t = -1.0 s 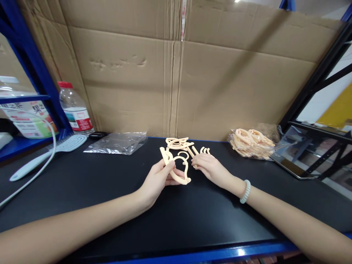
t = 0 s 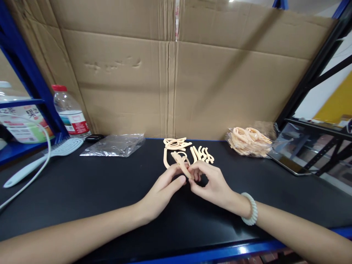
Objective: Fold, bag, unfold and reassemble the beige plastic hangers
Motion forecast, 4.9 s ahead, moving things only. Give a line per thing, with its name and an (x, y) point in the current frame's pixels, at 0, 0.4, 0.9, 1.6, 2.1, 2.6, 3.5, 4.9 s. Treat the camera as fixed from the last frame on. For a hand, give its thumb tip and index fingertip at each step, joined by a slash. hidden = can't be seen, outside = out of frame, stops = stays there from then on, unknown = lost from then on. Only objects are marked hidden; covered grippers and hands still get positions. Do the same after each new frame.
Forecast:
beige hanger arm: (182, 166) (194, 173) (190, 175) (171, 195) (165, 206) (167, 199) (178, 194) (192, 182)
beige hanger hook: (177, 162) (172, 160) (170, 160) hidden hidden hidden (154, 189) (172, 164)
beige hanger end extension: (184, 157) (201, 158) (204, 160) (205, 160) (206, 168) (219, 175) hidden (211, 159)
left hand: (187, 176)/(193, 171) (184, 174)/(181, 166) (179, 169)/(180, 166) (185, 171)/(183, 182) (189, 183)/(187, 196) (190, 180)/(187, 196) (179, 165)/(186, 167) (181, 166)/(180, 177)
right hand: (192, 182)/(189, 176) (191, 177)/(193, 173) (197, 169)/(200, 170) (196, 171)/(201, 165) (190, 180)/(192, 183) (201, 172)/(199, 178) (196, 174)/(192, 166) (190, 182)/(192, 187)

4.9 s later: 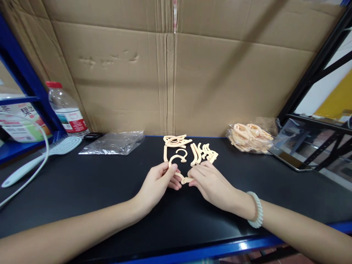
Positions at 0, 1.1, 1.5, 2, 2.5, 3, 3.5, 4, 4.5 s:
beige hanger arm: (193, 179) (207, 153) (156, 151) (151, 165) (151, 153) (154, 154) (156, 154) (160, 153) (158, 147)
beige hanger hook: (172, 161) (176, 173) (176, 177) (173, 178) (165, 166) (176, 149) (178, 153) stops
beige hanger arm: (195, 154) (195, 154) (195, 154) (195, 154) (195, 154) (195, 154) (195, 154) (193, 156) (198, 147)
left hand: (182, 163)/(180, 174) (187, 173)/(180, 186) (186, 179)/(182, 190) (184, 178)/(180, 190) (173, 164)/(172, 171) (168, 156)/(166, 152) (172, 174)/(170, 161) (171, 169)/(168, 166) (166, 160)/(165, 158)
right hand: (191, 179)/(193, 185) (200, 161)/(196, 160) (160, 149)/(157, 156) (156, 155)/(151, 161) (169, 158)/(172, 164) (172, 146)/(176, 147) (183, 146)/(181, 149) (188, 157)/(187, 143) (195, 152)/(195, 141)

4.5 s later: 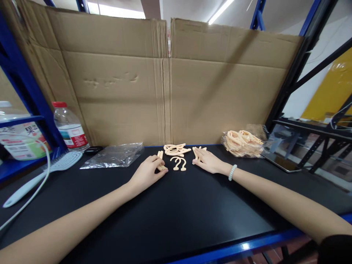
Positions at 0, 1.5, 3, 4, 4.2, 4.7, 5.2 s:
beige hanger arm: hidden (176, 149) (164, 157) (167, 186) (167, 188) (169, 201) (169, 207)
beige hanger arm: hidden hidden (183, 184) (174, 198) (171, 195) hidden hidden
beige hanger end extension: hidden hidden (196, 174) (199, 156) (199, 159) (197, 171) (200, 177)
left hand: (167, 169)/(165, 167) (165, 170)/(166, 169) (171, 164)/(170, 164) (180, 171)/(189, 185) (182, 175)/(188, 186) (185, 180)/(183, 190) (184, 183)/(179, 197)
right hand: (193, 160)/(193, 150) (181, 143)/(178, 144) (193, 177)/(197, 183) (190, 171)/(193, 167) (189, 173)/(190, 171) (186, 178)/(187, 178) (190, 180)/(188, 188)

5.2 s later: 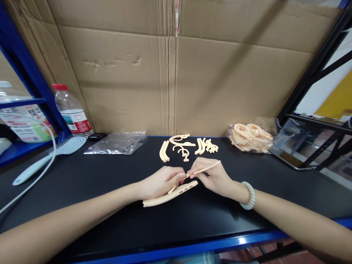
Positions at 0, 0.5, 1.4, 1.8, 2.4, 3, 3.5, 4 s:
beige hanger arm: (171, 197) (171, 196) (166, 180) (167, 180) (175, 168) (173, 163) (170, 163) (168, 166)
beige hanger arm: hidden hidden (182, 180) (184, 181) (188, 179) (191, 175) (192, 170) (204, 154)
beige hanger hook: hidden hidden (174, 164) (175, 165) (178, 163) (181, 161) (183, 157) (180, 157)
beige hanger end extension: (205, 169) (207, 177) (210, 141) (211, 143) (213, 146) (213, 146) (213, 146) hidden
left hand: (187, 174)/(180, 187) (188, 174)/(180, 187) (179, 164)/(184, 160) (178, 164)/(184, 158) (185, 165)/(188, 166) (183, 165)/(182, 165) (179, 157)/(178, 165) (173, 157)/(174, 165)
right hand: (193, 171)/(190, 179) (195, 173)/(191, 181) (213, 142)/(211, 136) (199, 156)/(195, 151) (183, 191)/(187, 183) (187, 179)/(190, 173) (186, 176)/(187, 172) (192, 169)/(193, 175)

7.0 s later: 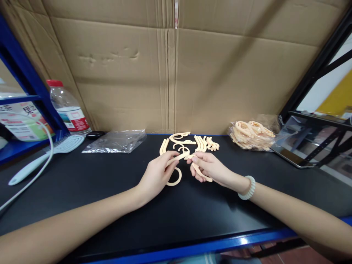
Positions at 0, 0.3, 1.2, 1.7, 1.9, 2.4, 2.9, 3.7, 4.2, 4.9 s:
beige hanger arm: (173, 161) (168, 168) (163, 181) (169, 179) (173, 175) (173, 173) (176, 166) (165, 162) (160, 145) (161, 145)
beige hanger hook: (177, 182) (172, 190) (173, 189) (181, 172) (186, 168) (185, 163) (193, 156) (196, 162) (194, 157) (182, 149)
beige hanger end extension: (200, 172) (202, 181) (203, 150) (211, 140) (212, 142) (214, 143) (214, 143) (214, 143) hidden hidden
left hand: (178, 162)/(182, 157) (181, 168)/(183, 166) (179, 162)/(180, 171) (171, 156)/(170, 157) (171, 156)/(171, 157) (169, 154)/(167, 156) (172, 152)/(168, 144) (186, 181)/(182, 187) (159, 153)/(164, 158) (169, 159)/(172, 157)
right hand: (190, 156)/(189, 163) (187, 164)/(186, 175) (200, 150)/(198, 159) (217, 139)/(208, 139) (218, 142)/(208, 142) (197, 170)/(186, 163) (189, 182)/(192, 179) (186, 188)/(192, 185) (191, 165)/(191, 164) (185, 160)/(181, 160)

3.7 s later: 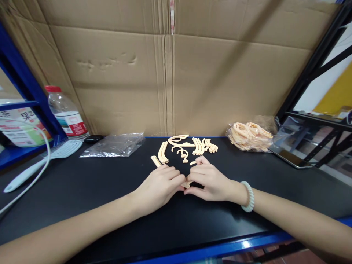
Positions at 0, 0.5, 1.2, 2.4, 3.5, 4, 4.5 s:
beige hanger arm: (161, 167) (157, 149) stops
beige hanger hook: (193, 166) (191, 161) (180, 152) (182, 148) stops
beige folding hanger: (179, 140) (179, 140) (179, 140) (180, 134) (179, 169) (181, 160) (173, 187)
left hand: (184, 184)/(181, 191) (157, 157)/(162, 161) (168, 162)/(170, 160) (172, 166)/(176, 166) (176, 166)/(176, 166) (175, 160)/(175, 163) (186, 174)/(186, 179)
right hand: (184, 192)/(190, 188) (189, 168)/(190, 167) (183, 163)/(179, 164) (186, 140)/(182, 130) (189, 162)/(189, 162) (198, 152)/(203, 151) (188, 168)/(187, 166)

